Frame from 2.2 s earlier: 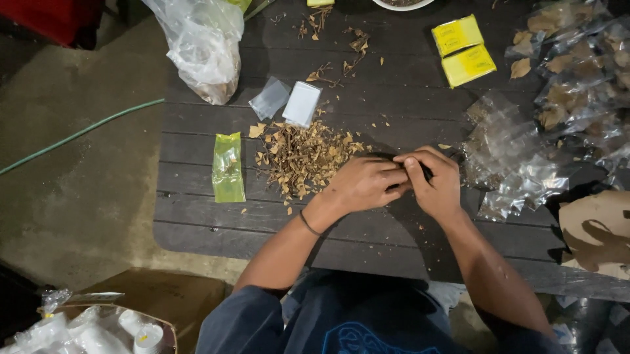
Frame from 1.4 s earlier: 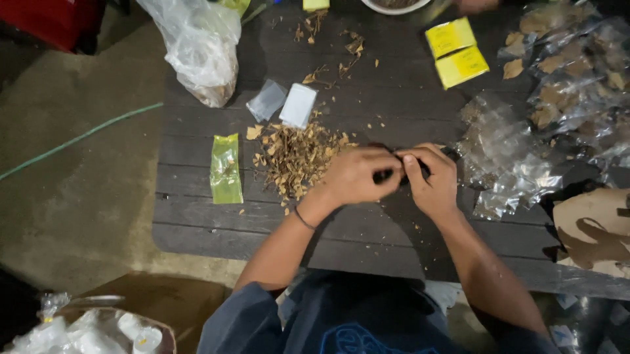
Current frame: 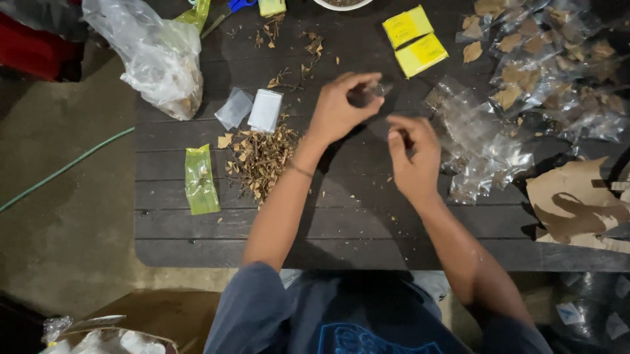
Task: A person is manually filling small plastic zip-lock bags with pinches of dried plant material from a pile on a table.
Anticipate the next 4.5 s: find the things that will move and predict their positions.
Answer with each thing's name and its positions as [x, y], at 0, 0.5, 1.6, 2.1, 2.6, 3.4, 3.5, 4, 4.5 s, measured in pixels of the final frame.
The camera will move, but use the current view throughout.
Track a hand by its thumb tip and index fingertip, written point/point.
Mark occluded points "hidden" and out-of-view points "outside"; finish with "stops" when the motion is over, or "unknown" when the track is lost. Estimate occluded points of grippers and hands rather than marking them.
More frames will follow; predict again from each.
small clear zip-lock bag of dried herb: [369, 92] [373, 134] [365, 140] [365, 149] [363, 147] [361, 149] [357, 146] [363, 153] [362, 156]
left hand: [382, 102]/[381, 76] [379, 149]/[378, 118] [357, 148]/[358, 138] [353, 147]/[358, 138] [357, 149]/[359, 134] [353, 149]/[352, 145] [348, 146]/[347, 140] [356, 148]/[357, 143] [352, 148]/[357, 145]
right hand: [394, 130]/[389, 119] [384, 131]/[386, 123] [372, 142]/[377, 139] [379, 140]/[375, 141] [369, 147]/[371, 139] [396, 139]/[391, 138] [397, 138]/[394, 134] [373, 150]/[371, 150] [373, 153]/[371, 152]

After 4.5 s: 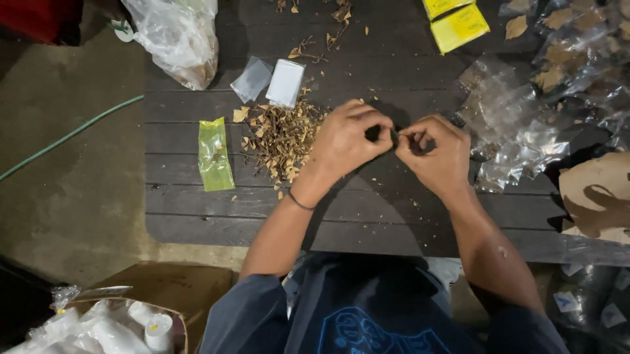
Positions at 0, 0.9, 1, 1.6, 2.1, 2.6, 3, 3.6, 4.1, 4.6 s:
small clear zip-lock bag of dried herb: [395, 137] [420, 147] [453, 155] [499, 177] hidden hidden hidden hidden hidden hidden
left hand: [385, 127]/[391, 125] [396, 137]/[405, 130] [394, 136]/[403, 127] [389, 137]/[400, 128] [384, 120]/[366, 124] [357, 118]/[341, 128] [362, 115]/[349, 130] [368, 117]/[355, 131] [371, 119]/[359, 131] [372, 120]/[360, 130]
right hand: [406, 134]/[404, 133] [439, 149]/[437, 144] [468, 159]/[469, 153] [528, 171]/[526, 161] [454, 184]/[455, 183] [379, 139]/[379, 137] [389, 135]/[384, 132] [382, 138]/[377, 138] stops

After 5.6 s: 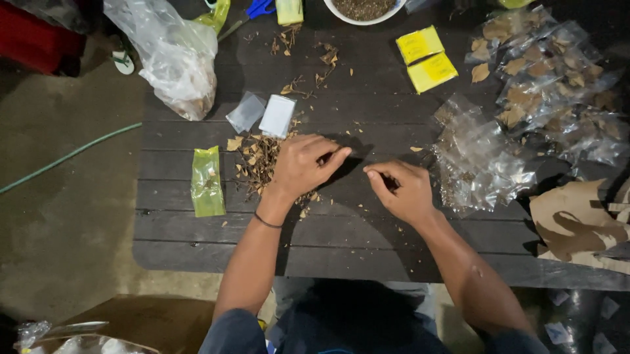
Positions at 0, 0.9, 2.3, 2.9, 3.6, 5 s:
small clear zip-lock bag of dried herb: hidden hidden [350, 62] [352, 67] [368, 109] [379, 165]
left hand: [349, 149]/[338, 156] [352, 151]/[342, 159] [331, 121]/[330, 117] [340, 65]/[331, 65] [363, 115]/[357, 115] [371, 159]/[372, 148]
right hand: [369, 170]/[366, 169] [370, 168]/[365, 167] [380, 164]/[374, 162] [380, 164]/[375, 162] [396, 149]/[401, 128] [395, 155]/[383, 156]

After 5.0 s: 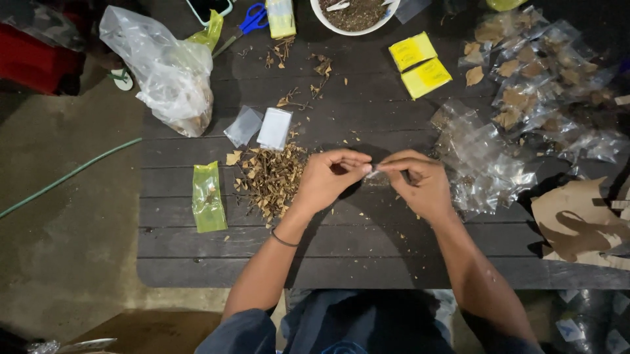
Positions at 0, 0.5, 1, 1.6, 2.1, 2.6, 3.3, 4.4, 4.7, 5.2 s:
small clear zip-lock bag of dried herb: [376, 176] [377, 171] [376, 173] [377, 175] [392, 174] [443, 211] [446, 219] hidden hidden hidden
left hand: [368, 170]/[369, 158] [373, 171]/[375, 161] [370, 174]/[374, 169] [363, 177]/[364, 171] [338, 165]/[346, 164] [285, 252]/[291, 246] [393, 223]/[399, 201] [368, 175]/[362, 173] [375, 180]/[365, 184] [376, 179]/[364, 184]
right hand: [392, 165]/[380, 166] [383, 171]/[380, 164] [379, 171]/[379, 169] [386, 176]/[385, 162] [405, 170]/[404, 168] [457, 215]/[458, 204] [483, 203]/[488, 199] [378, 179]/[367, 175] [385, 176]/[373, 170] [387, 172]/[374, 167]

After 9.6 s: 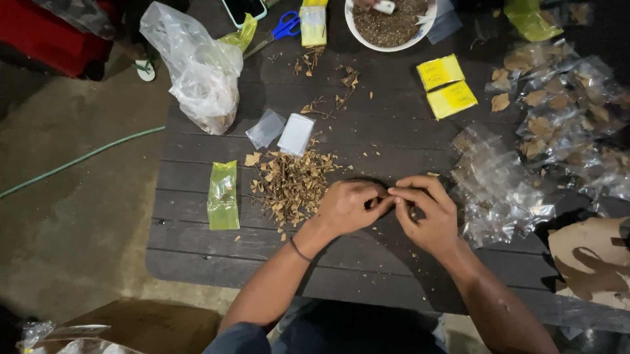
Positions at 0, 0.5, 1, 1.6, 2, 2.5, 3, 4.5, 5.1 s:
small clear zip-lock bag of dried herb: hidden hidden [413, 104] [410, 108] [404, 120] [407, 165] [401, 180] stops
left hand: [393, 197]/[388, 196] [391, 173]/[390, 162] [414, 124]/[403, 73] [409, 119]/[409, 95] [411, 135]/[410, 115] [420, 176]/[413, 153] [397, 177]/[398, 168] [398, 186]/[400, 179] [390, 189]/[391, 182]
right hand: [399, 192]/[390, 188] [403, 194]/[392, 190] [416, 185]/[407, 183] [415, 184]/[407, 181] [421, 176]/[414, 168] [418, 176]/[422, 162] [407, 178]/[407, 170] [404, 183]/[403, 179] [413, 187]/[409, 177]

